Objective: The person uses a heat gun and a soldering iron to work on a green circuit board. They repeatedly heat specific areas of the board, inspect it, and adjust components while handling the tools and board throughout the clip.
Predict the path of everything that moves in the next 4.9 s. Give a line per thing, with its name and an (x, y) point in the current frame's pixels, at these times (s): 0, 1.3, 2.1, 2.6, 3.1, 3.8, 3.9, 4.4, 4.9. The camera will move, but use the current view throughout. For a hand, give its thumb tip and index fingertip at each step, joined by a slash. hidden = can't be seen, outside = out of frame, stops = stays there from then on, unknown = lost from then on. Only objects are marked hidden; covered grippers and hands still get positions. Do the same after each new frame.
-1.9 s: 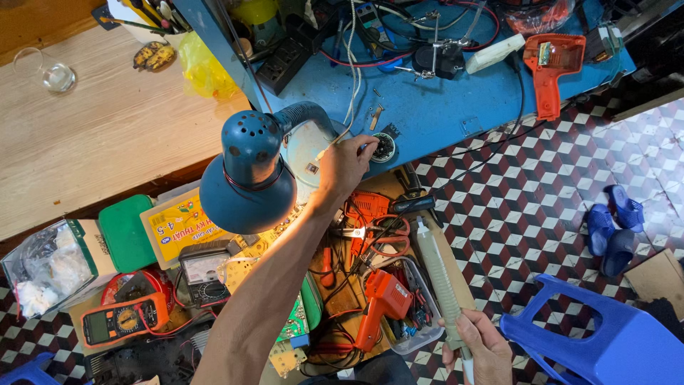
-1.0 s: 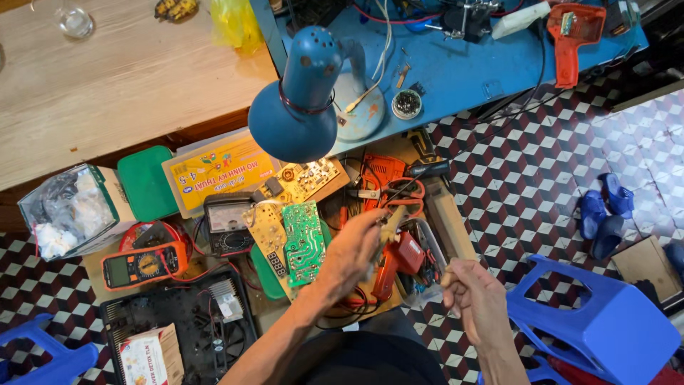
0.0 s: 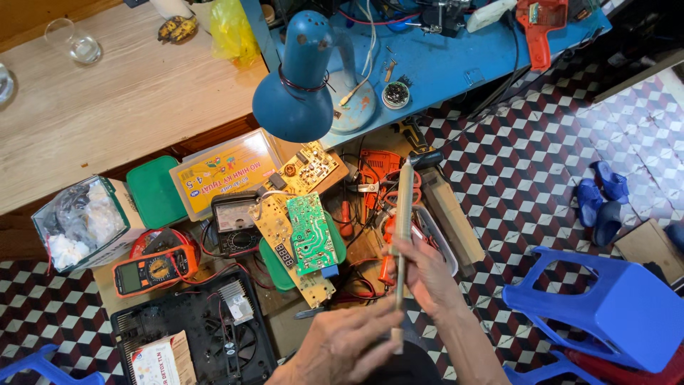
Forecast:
grey-beige desoldering pump: (402, 246) (381, 274) (353, 294) (215, 264) (185, 243) (159, 314) (167, 314) (175, 325) (169, 331)
orange soldering gun with blue label: (398, 244) (398, 244) (398, 244) (398, 244) (441, 216) (464, 105) stops
left hand: (392, 335)/(395, 308) (337, 247)/(346, 234) (305, 256)/(344, 276) (251, 293)/(245, 259) (209, 244)/(205, 234) (171, 293)/(175, 279) (172, 295)/(176, 282) (173, 306)/(174, 292) (178, 308)/(183, 302)
right hand: (398, 239)/(388, 233) (376, 283)/(382, 269) (357, 288)/(347, 271) (415, 254)/(409, 268) (418, 235)/(414, 237) (436, 117)/(435, 127) (436, 115)/(434, 130) (437, 117)/(435, 128) (433, 121)/(432, 131)

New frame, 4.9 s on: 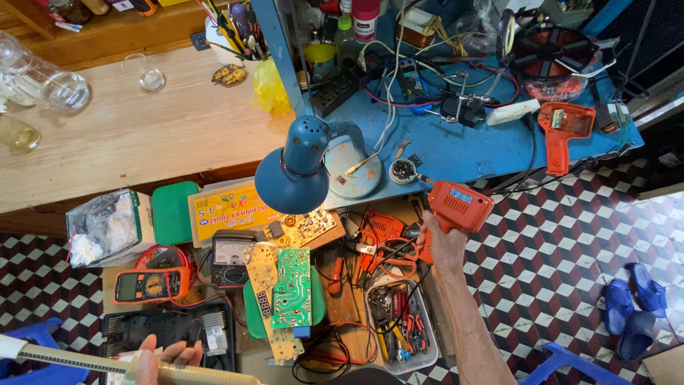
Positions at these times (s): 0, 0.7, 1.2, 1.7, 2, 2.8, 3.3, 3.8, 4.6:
grey-beige desoldering pump: (128, 369) (120, 336) (123, 311) (129, 308) (138, 301) (138, 307) (142, 305) stops
orange soldering gun with blue label: (458, 207) (359, 315) (281, 362) (284, 350) (285, 345) (276, 338) stops
left hand: (143, 348)/(152, 340) (121, 336)/(139, 310) (118, 316)/(141, 288) (136, 294)/(150, 285) (145, 292)/(164, 278) (149, 287)/(156, 287) (153, 288)/(161, 288) stops
right hand: (426, 215)/(424, 223) (358, 310)/(365, 301) (292, 367)/(302, 352) (288, 364)/(296, 364) (286, 359)/(293, 357) (277, 355)/(286, 350) (277, 356)/(286, 353) stops

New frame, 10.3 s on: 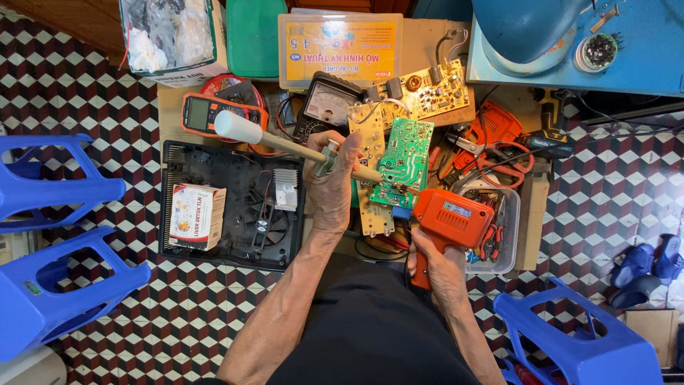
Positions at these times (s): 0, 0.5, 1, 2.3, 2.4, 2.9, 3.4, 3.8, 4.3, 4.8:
grey-beige desoldering pump: (318, 157) (298, 157) (259, 153) (397, 195) (413, 205) (457, 240) (399, 233) (421, 259) (411, 243) (398, 197)
orange soldering gun with blue label: (450, 219) (475, 236) (536, 263) (483, 231) stops
left hand: (353, 145)/(343, 149) (337, 138)/(328, 144) (284, 131)/(283, 138) (403, 226)/(400, 175) (417, 233)/(421, 180) (443, 227)/(495, 216) (333, 129)/(362, 119) (381, 162)/(397, 167) (379, 159)/(391, 163) (367, 135)/(380, 138)
right hand: (417, 233)/(414, 232) (437, 244)/(435, 233) (494, 261)/(488, 255) (488, 232)/(467, 237) (487, 235)/(461, 244) (475, 287)/(463, 261) (426, 303)/(432, 264) (433, 308)/(463, 277) (406, 273)/(427, 252) (389, 214)/(410, 214)

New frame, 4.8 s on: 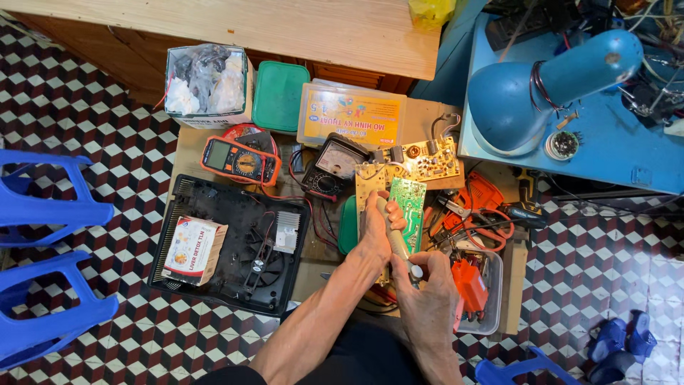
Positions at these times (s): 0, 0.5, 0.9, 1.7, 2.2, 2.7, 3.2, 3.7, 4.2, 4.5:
grey-beige desoldering pump: (400, 248) (408, 249) (410, 251) (455, 312) (456, 322) (437, 329) (398, 308) (370, 290) (335, 313) (339, 301)
left hand: (373, 191)/(384, 195) (371, 190)/(388, 191) (374, 194)/(383, 190) (415, 232)/(422, 226) (421, 251)/(426, 245) (387, 249)/(391, 250) (350, 240)/(359, 250) (302, 221)/(314, 225) (337, 195)/(335, 193) (356, 196)/(357, 200)
right hand: (395, 261)/(413, 263) (413, 259)/(420, 261) (423, 266)/(426, 265) (477, 324)/(474, 323) (481, 342)/(472, 335) (461, 343)/(459, 344) (416, 320)/(416, 313) (418, 323)/(418, 314) (386, 344)/(384, 336) (384, 336)/(386, 327)

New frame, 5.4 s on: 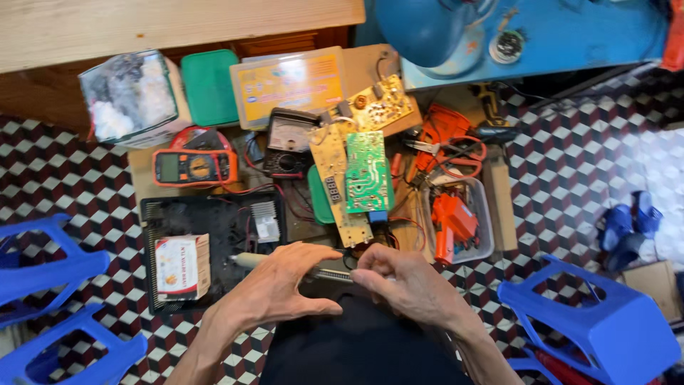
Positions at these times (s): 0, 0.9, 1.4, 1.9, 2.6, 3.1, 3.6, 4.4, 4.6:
grey-beige desoldering pump: (305, 269) (237, 202) (225, 215) (298, 208) (313, 212) (304, 222) (302, 223) (314, 221) (319, 210)
orange soldering gun with blue label: (453, 218) (489, 225) (614, 153) (607, 133) (601, 113) (587, 115) (580, 112) (567, 111) (585, 93)
left hand: (332, 293)/(334, 251) (235, 190)/(236, 178) (239, 199)/(228, 184) (324, 196)/(317, 199) (335, 205)/(326, 209) (326, 214)/(318, 217) (325, 213)/(319, 217) (338, 211)/(326, 206) (337, 207)/(328, 203)
right hand: (361, 277)/(364, 281) (484, 232)/(462, 240) (551, 162)/(555, 151) (565, 138)/(569, 130) (561, 118)/(560, 111) (551, 119)/(547, 118) (548, 115)/(539, 117) (534, 114)/(534, 111) (540, 101)/(542, 103)

